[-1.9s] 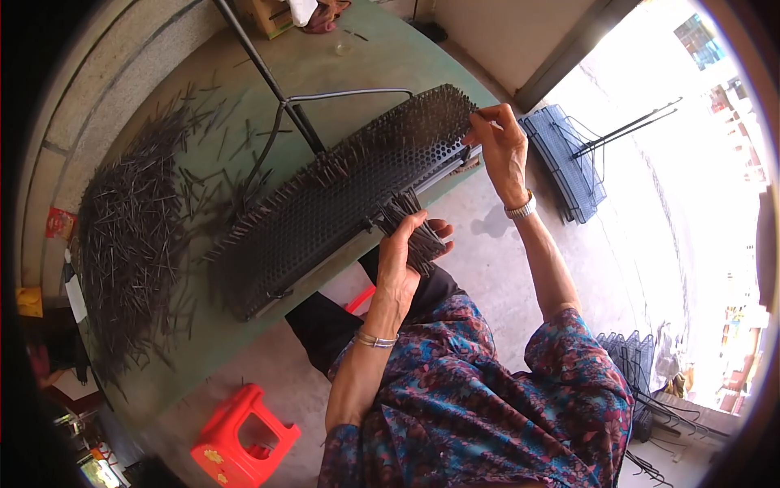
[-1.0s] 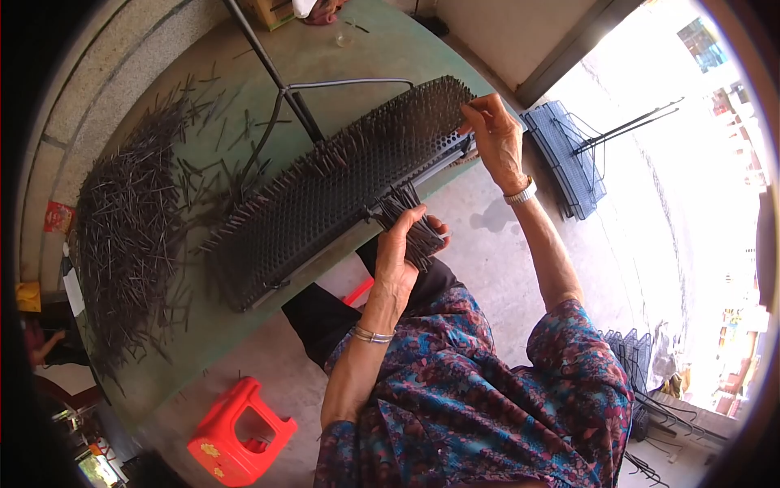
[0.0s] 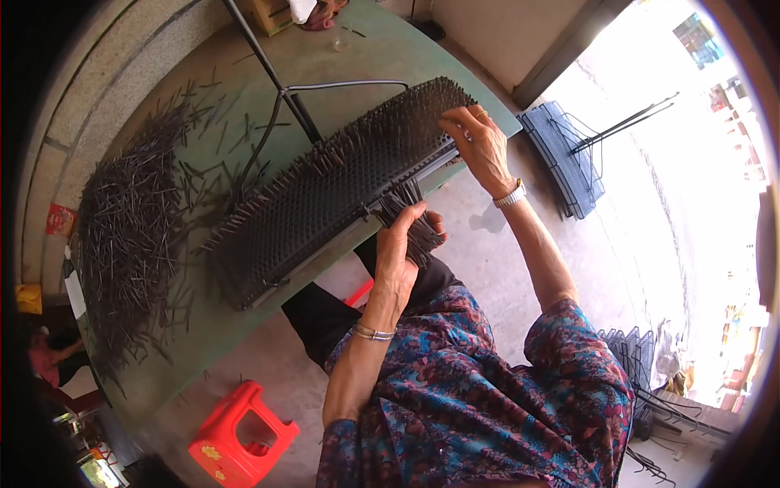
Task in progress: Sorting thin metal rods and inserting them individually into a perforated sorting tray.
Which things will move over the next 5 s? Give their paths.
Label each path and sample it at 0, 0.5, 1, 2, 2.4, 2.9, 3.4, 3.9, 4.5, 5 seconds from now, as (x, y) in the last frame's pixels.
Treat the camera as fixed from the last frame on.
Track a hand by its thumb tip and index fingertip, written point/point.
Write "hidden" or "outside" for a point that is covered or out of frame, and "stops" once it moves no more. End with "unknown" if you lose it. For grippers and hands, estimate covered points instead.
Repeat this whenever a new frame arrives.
left hand: (420, 202)/(423, 211) (422, 201)/(424, 209) (424, 201)/(426, 209) (420, 202)/(425, 207) (429, 204)/(434, 204) (414, 192)/(419, 195) (420, 196)/(424, 200) stops
right hand: (446, 126)/(449, 118) (447, 127)/(446, 120) (446, 124)/(444, 116) (450, 130)/(450, 125) (431, 187)/(431, 188) (472, 119)/(472, 115) (456, 116)/(456, 116) (436, 123)/(435, 116) (445, 118)/(452, 118) (443, 132)/(457, 138)

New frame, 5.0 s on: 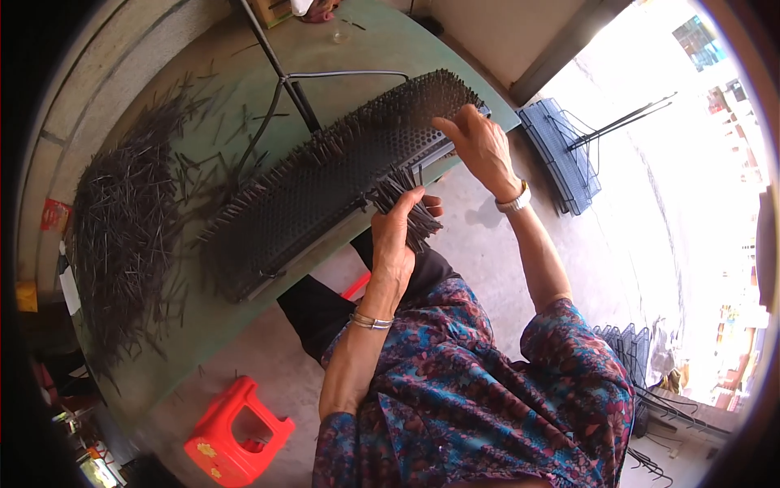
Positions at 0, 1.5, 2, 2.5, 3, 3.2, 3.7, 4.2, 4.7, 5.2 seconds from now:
right hand: (441, 124)/(455, 130) (430, 98)/(430, 96) (422, 113)/(422, 107) (428, 121)/(426, 104) (424, 167)/(421, 166) (425, 170)/(421, 171) (431, 166)/(425, 166) (463, 106)/(462, 104) (463, 107)/(462, 107) (448, 99)/(449, 99)

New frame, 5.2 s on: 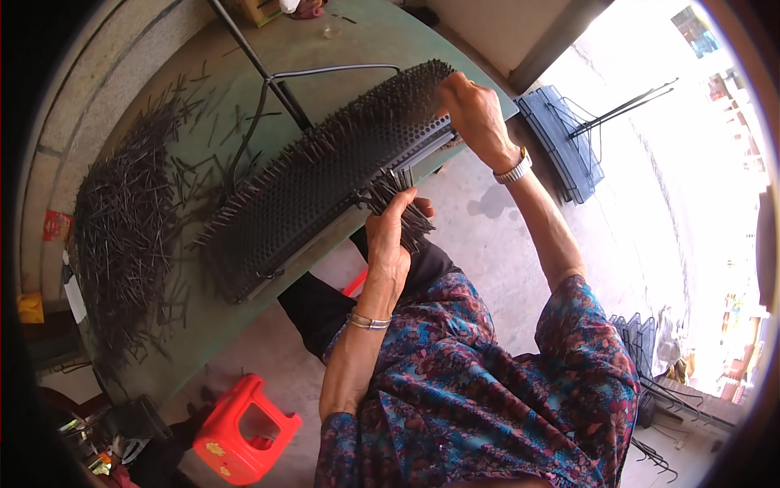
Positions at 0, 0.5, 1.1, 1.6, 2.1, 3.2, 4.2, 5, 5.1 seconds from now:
left hand: (409, 189)/(414, 192) (411, 189)/(414, 193) (415, 188)/(416, 192) (416, 188)/(417, 191) (412, 186)/(414, 188) (405, 179)/(409, 179) stops
right hand: (443, 90)/(444, 89) (424, 104)/(425, 99) (424, 106)/(422, 101) (426, 107)/(432, 104) (413, 156)/(420, 156) (424, 97)/(425, 93) (402, 106)/(401, 96) (405, 142)/(406, 132) (402, 155)/(402, 148)

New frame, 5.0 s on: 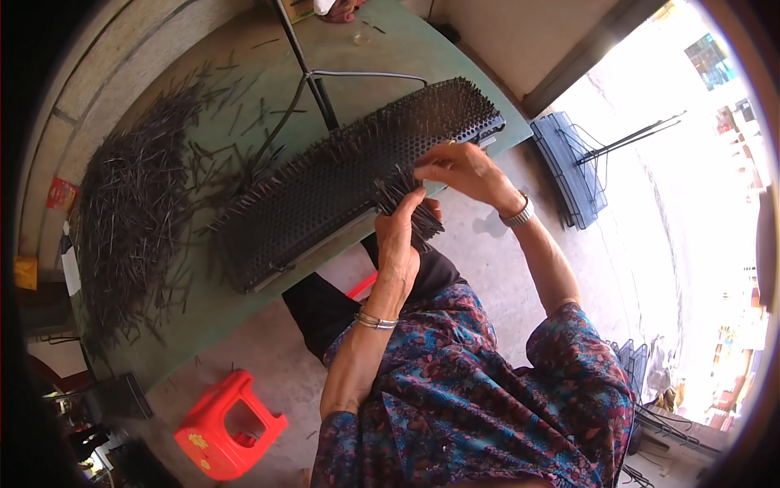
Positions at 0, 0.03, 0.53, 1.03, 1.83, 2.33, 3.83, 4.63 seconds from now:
right hand: (428, 152)/(429, 143) (425, 165)/(424, 158) (432, 173)/(432, 178) (443, 182)/(442, 184) (469, 136)/(467, 135) (466, 113)/(468, 111) (463, 124)/(465, 121) (444, 128)/(445, 121)

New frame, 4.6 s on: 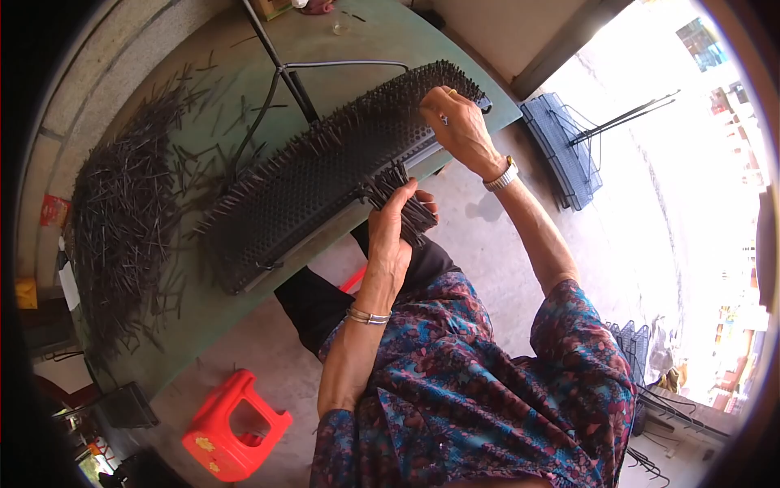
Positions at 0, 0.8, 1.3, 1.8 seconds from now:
right hand: (428, 113)/(429, 106) (433, 108)/(433, 103) (438, 111)/(438, 106) (407, 167)/(402, 162)

